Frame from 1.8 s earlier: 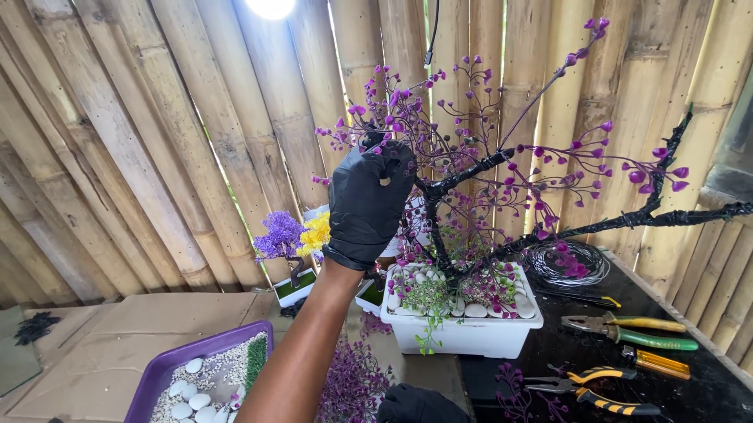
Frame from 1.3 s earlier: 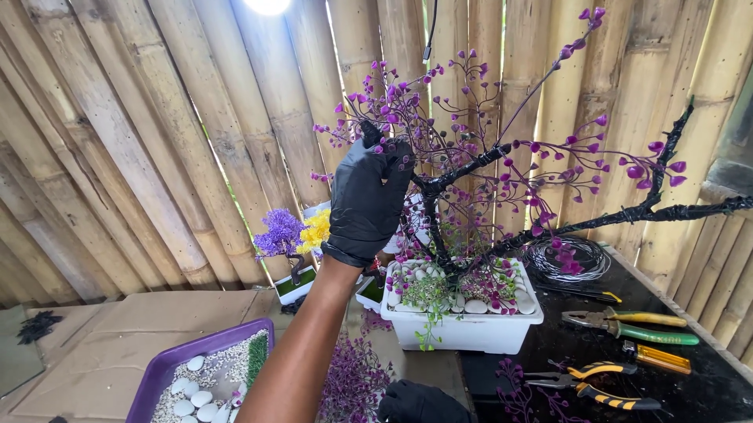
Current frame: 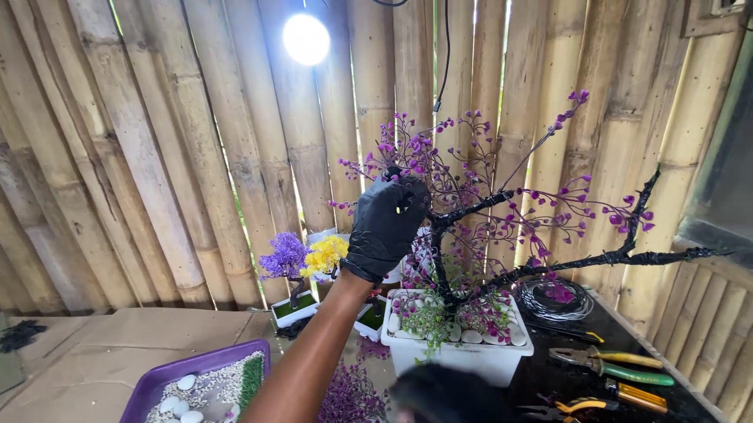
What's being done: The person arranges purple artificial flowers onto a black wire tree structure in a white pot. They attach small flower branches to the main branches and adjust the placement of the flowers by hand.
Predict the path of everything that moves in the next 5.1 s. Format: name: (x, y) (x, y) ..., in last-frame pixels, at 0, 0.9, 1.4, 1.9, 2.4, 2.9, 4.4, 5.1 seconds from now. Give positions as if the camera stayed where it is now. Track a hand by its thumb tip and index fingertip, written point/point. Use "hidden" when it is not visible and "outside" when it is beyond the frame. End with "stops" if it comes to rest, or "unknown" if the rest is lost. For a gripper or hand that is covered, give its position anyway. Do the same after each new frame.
left hand: (426, 190)/(423, 191) (422, 192)/(425, 192) (424, 191)/(427, 188) (430, 190)/(428, 182) (431, 193)/(428, 181) (429, 198)/(432, 189) (422, 222)/(412, 190) (400, 244)/(381, 196)
right hand: outside/(424, 402) (435, 223)/(458, 181) (429, 218)/(451, 176) (433, 219)/(455, 179) (433, 218)/(449, 182) (432, 215)/(441, 200) (437, 234)/(451, 183) (429, 236)/(420, 201)

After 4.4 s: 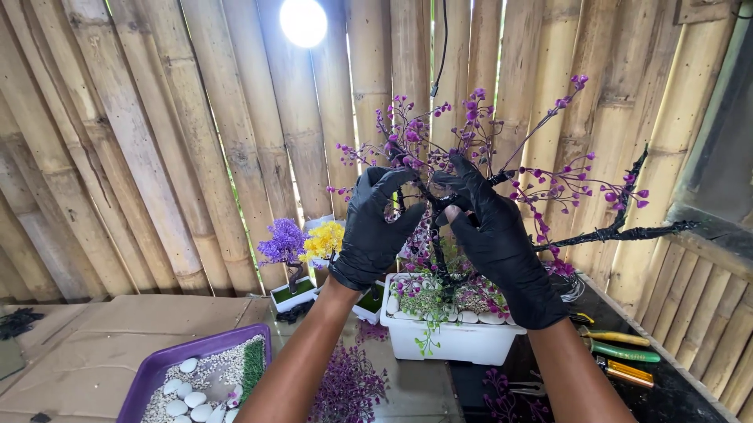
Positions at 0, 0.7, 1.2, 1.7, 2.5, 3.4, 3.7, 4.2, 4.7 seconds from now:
left hand: (423, 202)/(413, 170) (402, 221)/(384, 175) (407, 261)/(396, 228) (387, 279)/(377, 237) (292, 325)/(286, 286) (274, 347)/(264, 307) (289, 377)/(289, 340) outside/(322, 419) outside/(325, 413)
right hand: (437, 214)/(450, 164) (430, 214)/(421, 181) (425, 254)/(412, 211) (424, 274)/(407, 224) (426, 227)/(391, 204) (443, 211)/(427, 173) (429, 249)/(418, 212) (363, 419)/(356, 414) (358, 407)/(339, 397)

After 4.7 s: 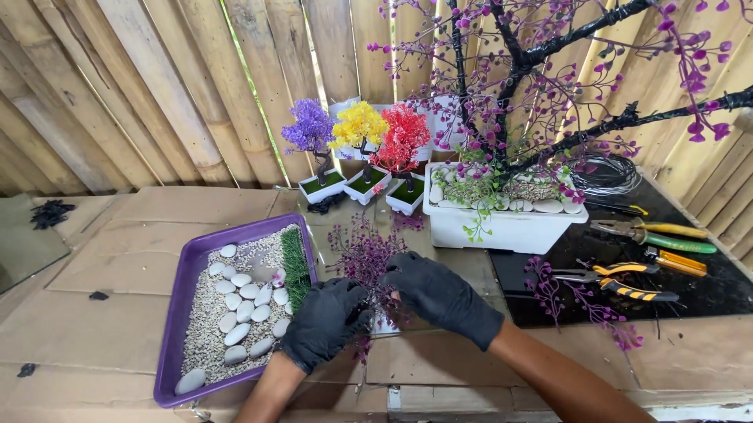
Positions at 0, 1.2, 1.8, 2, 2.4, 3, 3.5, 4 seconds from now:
bunch of purple artificial flowers: (367, 268) (364, 287) (367, 293) (367, 294) (368, 285) stops
purple flower sprig: hidden (391, 256) (399, 273) (402, 274) (408, 269) (421, 247) (408, 253) (402, 243)
left hand: (371, 307)/(366, 295) (351, 273)/(351, 255) (360, 265)/(358, 264) (351, 259)/(350, 256) (329, 254)/(326, 251) (319, 219)/(317, 217) (335, 227)/(332, 219) (344, 245)/(339, 230)
right hand: (401, 290)/(383, 281) (378, 259)/(390, 265) (388, 278)/(392, 282) (388, 279)/(391, 280) (399, 274)/(405, 277) (411, 248)/(409, 255) (385, 251)/(392, 219) (380, 233)/(384, 225)

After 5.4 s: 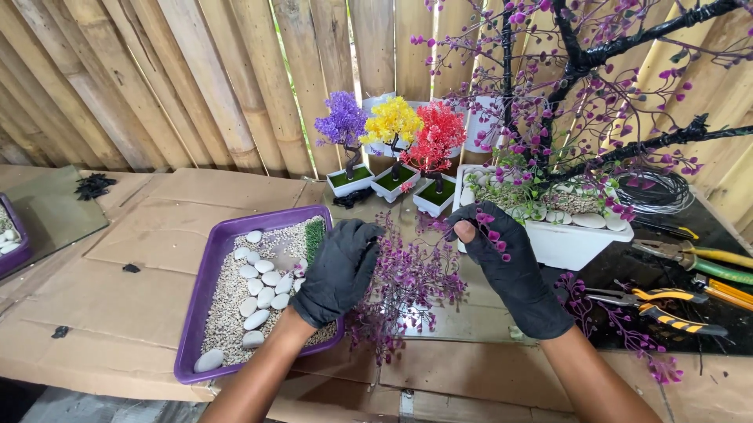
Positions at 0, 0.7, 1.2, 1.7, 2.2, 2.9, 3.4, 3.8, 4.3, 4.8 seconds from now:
purple flower sprig: (435, 255) (488, 214) (427, 264) (405, 256) (398, 254) (390, 255) (386, 271) (388, 263) (383, 265) (392, 264)
purple flower sprig: (488, 235) (534, 225) (529, 250) (511, 272) (488, 289) (489, 286) (471, 288) (465, 280) stops
left hand: (377, 247)/(384, 232) (423, 260)/(421, 233) (445, 269)/(446, 231) (437, 247)/(435, 239) (437, 243)/(439, 247) (433, 253)/(425, 245) (426, 269)/(421, 261) (431, 262)/(424, 252) (424, 259)/(417, 256) (435, 260)/(427, 256)
right hand: (464, 231)/(458, 217) (506, 209)/(498, 205) (479, 228)/(473, 229) (504, 244)/(478, 229) (453, 254)/(452, 243) (451, 261)/(457, 232) (430, 269)/(435, 246) (432, 262)/(440, 248) (431, 264)/(436, 246) (448, 254)/(445, 243)

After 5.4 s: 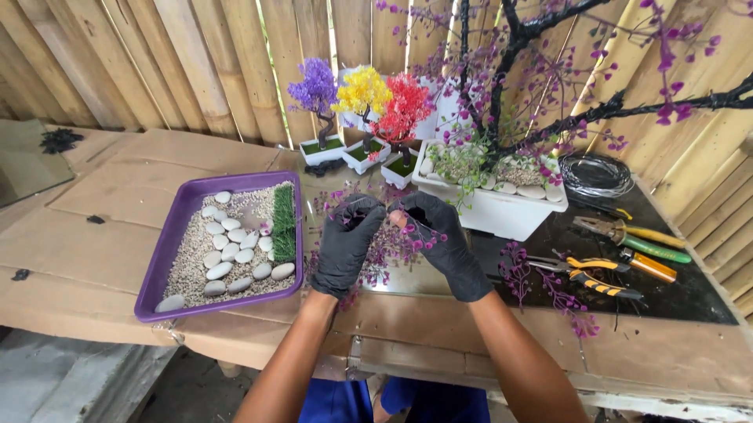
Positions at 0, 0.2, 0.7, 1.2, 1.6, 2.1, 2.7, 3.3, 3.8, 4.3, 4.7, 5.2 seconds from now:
purple flower sprig: (349, 213) (362, 212) (372, 204) (376, 192) (382, 153) (357, 41) outside outside outside outside stops
purple flower sprig: (420, 235) (420, 237) (434, 239) (443, 240) (459, 231) (520, 210) (511, 119) (499, 121) (504, 126) stops
left hand: (386, 208)/(377, 204) (391, 205)/(386, 204) (405, 204)/(402, 200) (408, 191)/(413, 197) (416, 172)/(421, 171) (422, 47)/(426, 41) outside outside outside outside outside outside
right hand: (408, 214)/(407, 201) (415, 211)/(412, 197) (399, 214)/(410, 197) (416, 207)/(419, 192) (428, 195)/(431, 186) (474, 160)/(475, 156) (505, 50)/(500, 30) (533, 51)/(496, 37) (538, 55)/(497, 45) (542, 57)/(498, 48) (540, 56)/(501, 46) (540, 57)/(520, 28)

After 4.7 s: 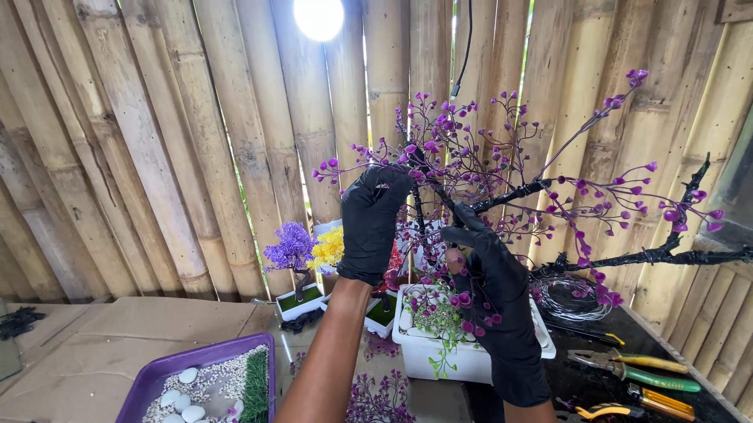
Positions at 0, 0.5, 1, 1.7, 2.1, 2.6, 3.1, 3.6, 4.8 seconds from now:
purple flower sprig: (355, 162) (356, 161) (359, 166) (360, 180) (368, 189) (375, 194) stops
purple flower sprig: (473, 307) (473, 304) (468, 302) (474, 304) (508, 325) (606, 307) (590, 309) (534, 336) (464, 114)
left hand: (406, 178)/(411, 180) (410, 177)/(415, 183) (413, 184)/(411, 170) (414, 182)/(416, 181) (391, 207)/(371, 177) (383, 254)/(388, 272) (477, 314)/(470, 313) (433, 287)/(438, 286) (367, 265)/(375, 262)
right hand: (486, 242)/(450, 228) (487, 241)/(464, 210) (465, 264)/(446, 232) (483, 244)/(462, 215) (483, 257)/(465, 240) (548, 270)/(481, 254) (543, 283)/(462, 259) (469, 304)/(473, 277) (451, 128)/(495, 135)

